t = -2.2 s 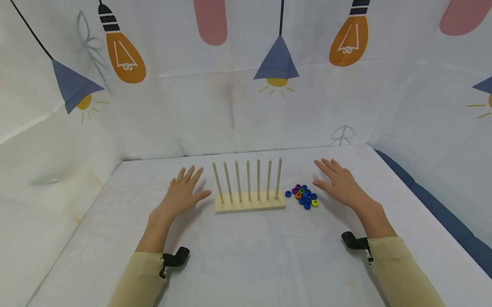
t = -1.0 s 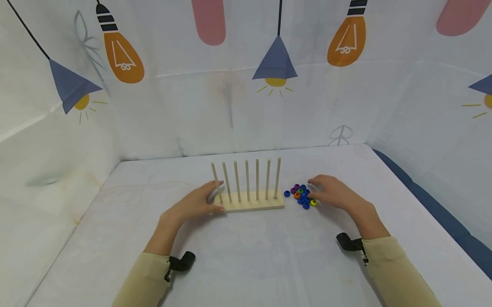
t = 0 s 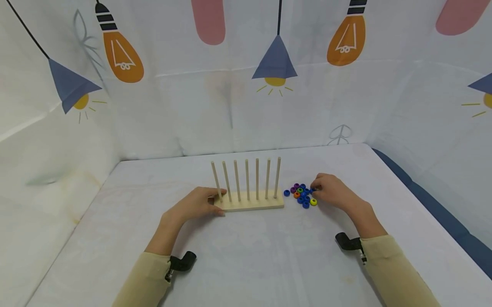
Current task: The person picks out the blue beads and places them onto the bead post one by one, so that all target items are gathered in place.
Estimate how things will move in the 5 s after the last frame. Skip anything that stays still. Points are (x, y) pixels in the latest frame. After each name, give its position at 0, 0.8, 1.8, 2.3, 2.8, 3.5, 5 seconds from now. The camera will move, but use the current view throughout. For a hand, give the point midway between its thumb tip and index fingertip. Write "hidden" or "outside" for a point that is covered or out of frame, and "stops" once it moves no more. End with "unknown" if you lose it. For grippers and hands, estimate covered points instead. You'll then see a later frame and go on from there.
blue bead: (312, 189) (310, 182) (297, 166) (291, 158) (286, 154) (279, 157) (277, 177)
right hand: (315, 193) (312, 186) (298, 167) (292, 158) (288, 154) (280, 158) (278, 180)

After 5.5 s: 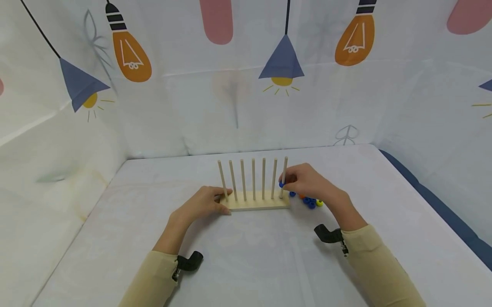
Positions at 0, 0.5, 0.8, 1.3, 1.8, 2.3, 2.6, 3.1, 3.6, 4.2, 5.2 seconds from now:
blue bead: (281, 184) (281, 190) (281, 194) stops
blue bead: (292, 194) (292, 194) (292, 194) (292, 194) (292, 194) (292, 194) (292, 194) (289, 193) (289, 191) (291, 182) (291, 160)
right hand: (283, 188) (283, 193) (282, 196) (283, 200) (284, 199) (287, 192) (291, 191) (292, 193) (292, 193) (292, 184) (291, 162)

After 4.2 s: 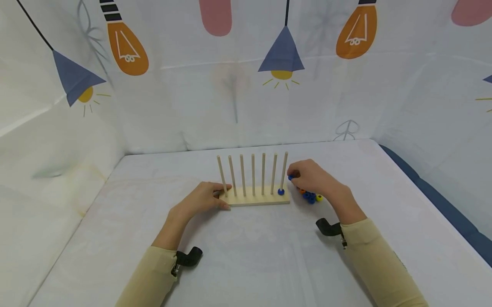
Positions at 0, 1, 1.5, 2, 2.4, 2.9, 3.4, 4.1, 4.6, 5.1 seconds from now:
blue bead: (291, 177) (291, 156) (291, 150) (286, 151) (285, 156) (283, 166) (282, 175) (281, 183) (280, 188) (280, 188)
right hand: (292, 180) (292, 157) (291, 152) (287, 153) (285, 157) (284, 168) (283, 176) (283, 186) (282, 190) (281, 191)

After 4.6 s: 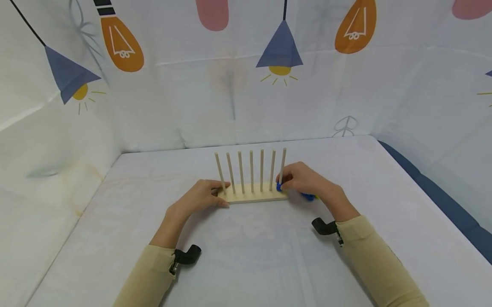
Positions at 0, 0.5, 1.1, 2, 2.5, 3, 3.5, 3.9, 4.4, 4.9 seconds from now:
blue bead: (307, 179) (307, 179) (307, 179) (307, 179) (307, 179) (307, 179) (306, 177) (305, 174) (303, 170) (299, 165)
right hand: (280, 187) (280, 189) (281, 187) (293, 175) (304, 173) (308, 175) (308, 176) (306, 175) (303, 171) (298, 166)

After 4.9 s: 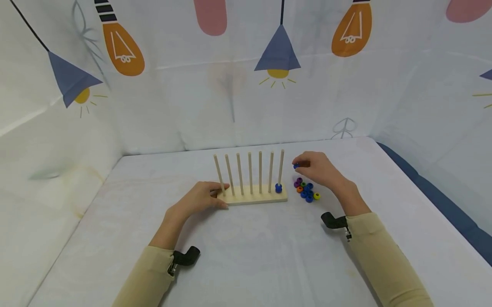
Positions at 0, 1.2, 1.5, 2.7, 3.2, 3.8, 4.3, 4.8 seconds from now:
blue bead: (296, 166) (290, 149) (288, 147) (281, 156) (279, 168) (277, 181) stops
right hand: (296, 167) (290, 151) (289, 149) (281, 156) (280, 171) (279, 182) (278, 186) (289, 181)

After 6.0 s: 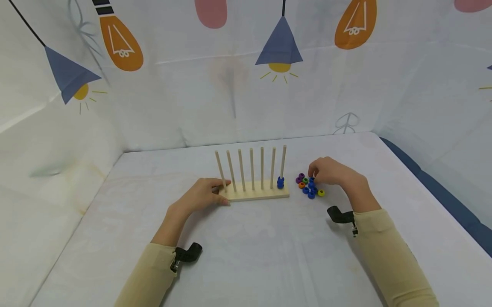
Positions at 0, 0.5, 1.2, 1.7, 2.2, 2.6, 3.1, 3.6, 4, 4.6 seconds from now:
blue bead: (312, 180) (309, 178) (301, 165) (298, 158) (291, 153) (289, 148) (287, 144) (283, 149) (281, 158) (280, 170)
right hand: (315, 181) (313, 180) (303, 166) (299, 160) (291, 155) (289, 150) (288, 145) (283, 150) (283, 160) (282, 173)

